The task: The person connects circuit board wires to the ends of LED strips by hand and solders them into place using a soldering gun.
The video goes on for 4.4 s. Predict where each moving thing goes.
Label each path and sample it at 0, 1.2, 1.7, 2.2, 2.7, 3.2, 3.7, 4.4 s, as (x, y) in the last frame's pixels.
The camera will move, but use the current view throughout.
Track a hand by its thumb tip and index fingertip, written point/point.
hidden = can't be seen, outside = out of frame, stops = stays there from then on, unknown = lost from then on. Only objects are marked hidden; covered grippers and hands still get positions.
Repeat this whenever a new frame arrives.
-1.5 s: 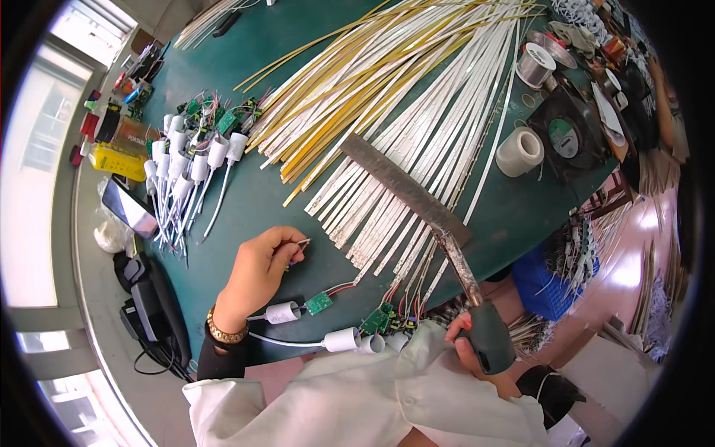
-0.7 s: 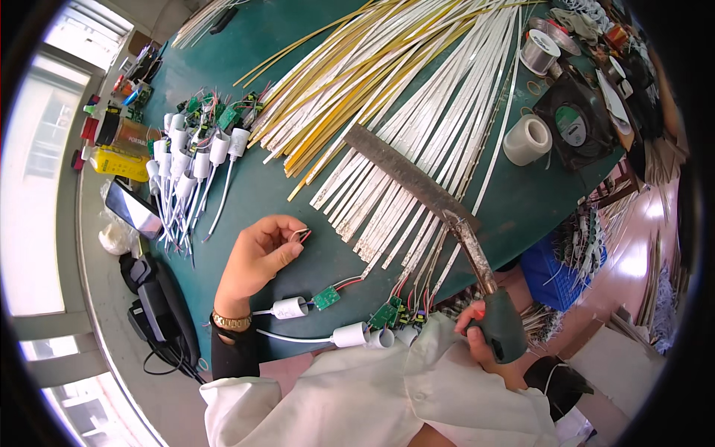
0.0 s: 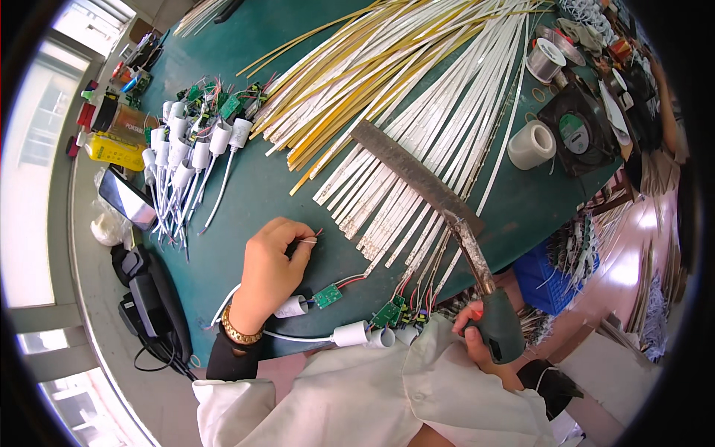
green soldering gun: (494, 305) (464, 270) (433, 286) (520, 275) (501, 291) (485, 306) (479, 342) (488, 343)
circuit board with wires and white end cap: (299, 242) (304, 313) (301, 312) (297, 310) (362, 314) (365, 291) (367, 289) (374, 288)
left hand: (307, 241)/(308, 236) (404, 318)/(404, 311) (407, 320)/(408, 316) (385, 283)/(387, 279) (354, 313)/(357, 311) (370, 274)/(368, 277) (370, 276)/(367, 278) (376, 277)/(372, 278)
right hand: (461, 330)/(462, 317) (419, 316)/(420, 309) (410, 332)/(454, 277) (478, 296)/(509, 265) (462, 311)/(469, 285) (450, 325)/(451, 312) (457, 365)/(457, 348) (469, 356)/(460, 347)

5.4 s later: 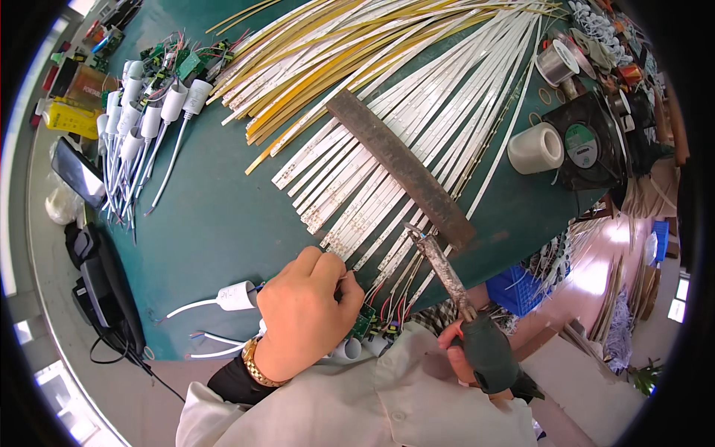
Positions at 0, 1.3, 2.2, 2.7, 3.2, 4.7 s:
green soldering gun: (477, 332) (463, 336) (457, 352) (451, 346) (486, 309) (420, 202)
circuit board with wires and white end cap: (337, 293) (342, 279) (349, 278) hidden hidden (342, 276)
right hand: (445, 342)/(439, 341) (434, 365)/(434, 343) (439, 363)/(435, 354) (433, 364)/(434, 352) (459, 349)/(451, 320) (404, 257)/(391, 226)

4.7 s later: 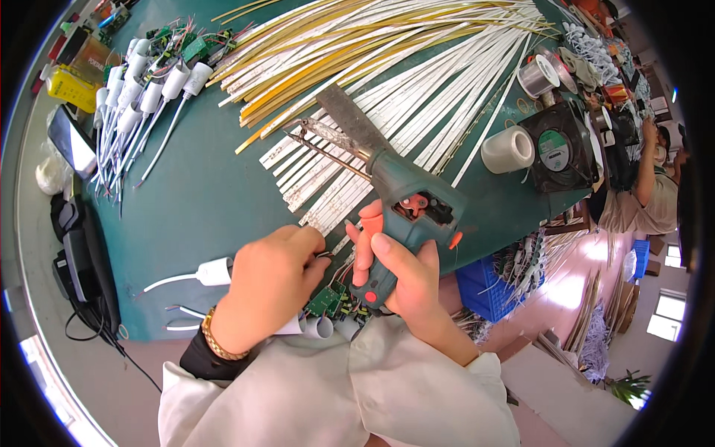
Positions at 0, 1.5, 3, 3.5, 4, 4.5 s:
green soldering gun: (397, 188) (440, 333) (432, 339) (431, 339) (450, 327) (444, 317)
circuit board with wires and white end cap: (320, 257) hidden (313, 274) hidden hidden hidden
right hand: (379, 237)/(368, 209) (407, 355)/(404, 338) (403, 351)/(408, 351) (406, 361)/(409, 347) (417, 344)/(413, 340) (411, 340)/(406, 333)

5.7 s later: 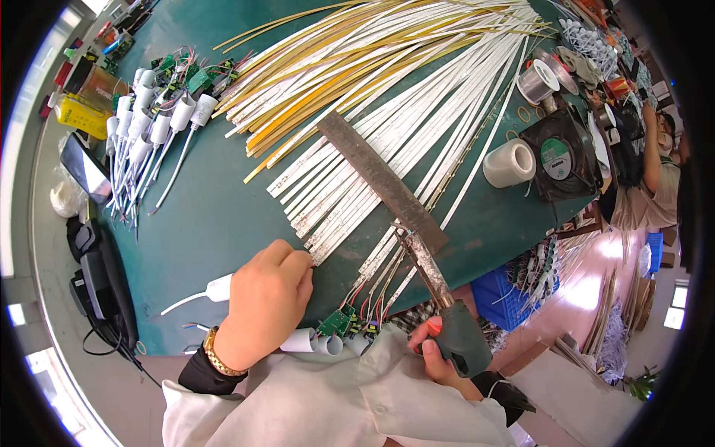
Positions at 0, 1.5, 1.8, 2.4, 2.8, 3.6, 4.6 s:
green soldering gun: (455, 320) (452, 317) (446, 311) (439, 320) stops
circuit board with wires and white end cap: (297, 341) (264, 329) stops
circuit board with wires and white end cap: (203, 110) (215, 165) (227, 246) (274, 271) (277, 271) (287, 257) (228, 272)
left hand: (302, 274)/(307, 268) (225, 160)/(216, 153) (230, 250)/(226, 242) (286, 267)/(286, 261) (293, 267)/(290, 258) (280, 238)/(282, 243) (302, 258)/(301, 252)
right hand: (420, 344)/(421, 324) (423, 339)/(424, 319) (412, 337)/(412, 316) (408, 343)/(409, 336) (407, 343)/(407, 321) (410, 341)/(410, 338) (408, 343)/(408, 340)

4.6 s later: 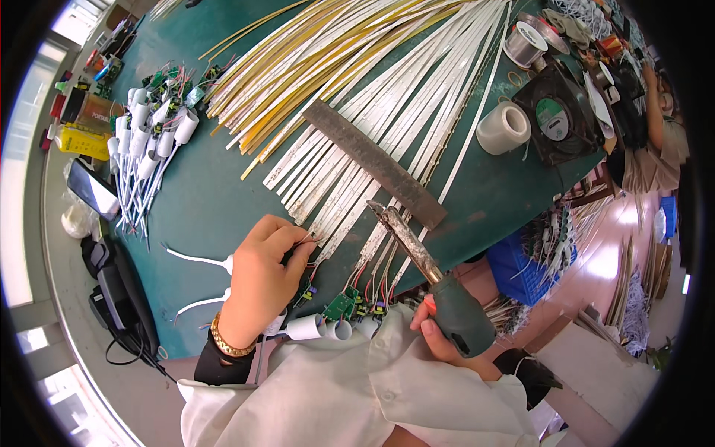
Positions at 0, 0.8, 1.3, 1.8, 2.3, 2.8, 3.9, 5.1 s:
green soldering gun: (449, 296) (461, 298) (464, 304) (471, 307) (464, 307) (466, 305) (466, 301) (466, 338)
circuit board with wires and white end cap: (230, 265) (267, 285) (266, 287) (266, 286) (271, 286) (271, 285) (260, 288) (267, 292)
left hand: (303, 246)/(302, 240) (351, 269)/(351, 267) (349, 265)/(348, 264) (350, 266)/(348, 266) (354, 266)/(352, 266) (356, 260)/(349, 260) (342, 268)/(343, 266) (350, 269)/(348, 272)
right hand: (419, 324)/(419, 321) (429, 325)/(429, 307) (429, 327)/(429, 325) (438, 329)/(436, 325) (432, 327)/(432, 314) (431, 329)/(431, 323) (431, 327)/(432, 321) (448, 357)/(445, 352)

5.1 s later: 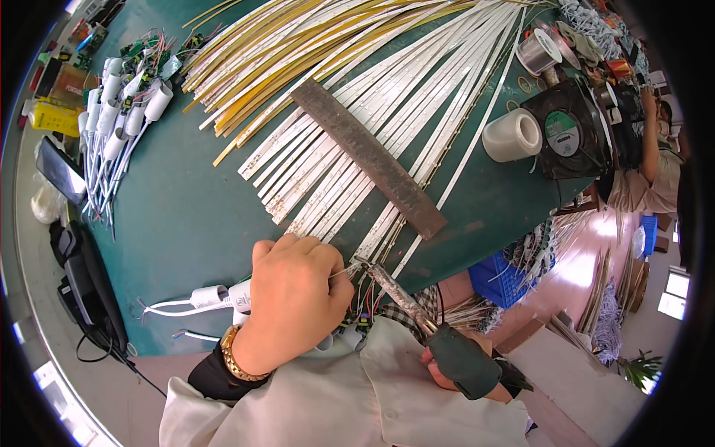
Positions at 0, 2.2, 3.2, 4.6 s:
green soldering gun: (447, 344) (463, 279) (481, 277) (416, 178)
circuit board with wires and white end cap: (240, 296) (243, 289) (252, 289) (223, 290)
left hand: (332, 273)/(331, 277) (334, 265)/(330, 269) (342, 270)/(337, 273) (324, 272)/(315, 258)
right hand: (428, 363)/(425, 358) (436, 302)/(427, 289) (445, 300)/(450, 271) (388, 241)/(379, 205)

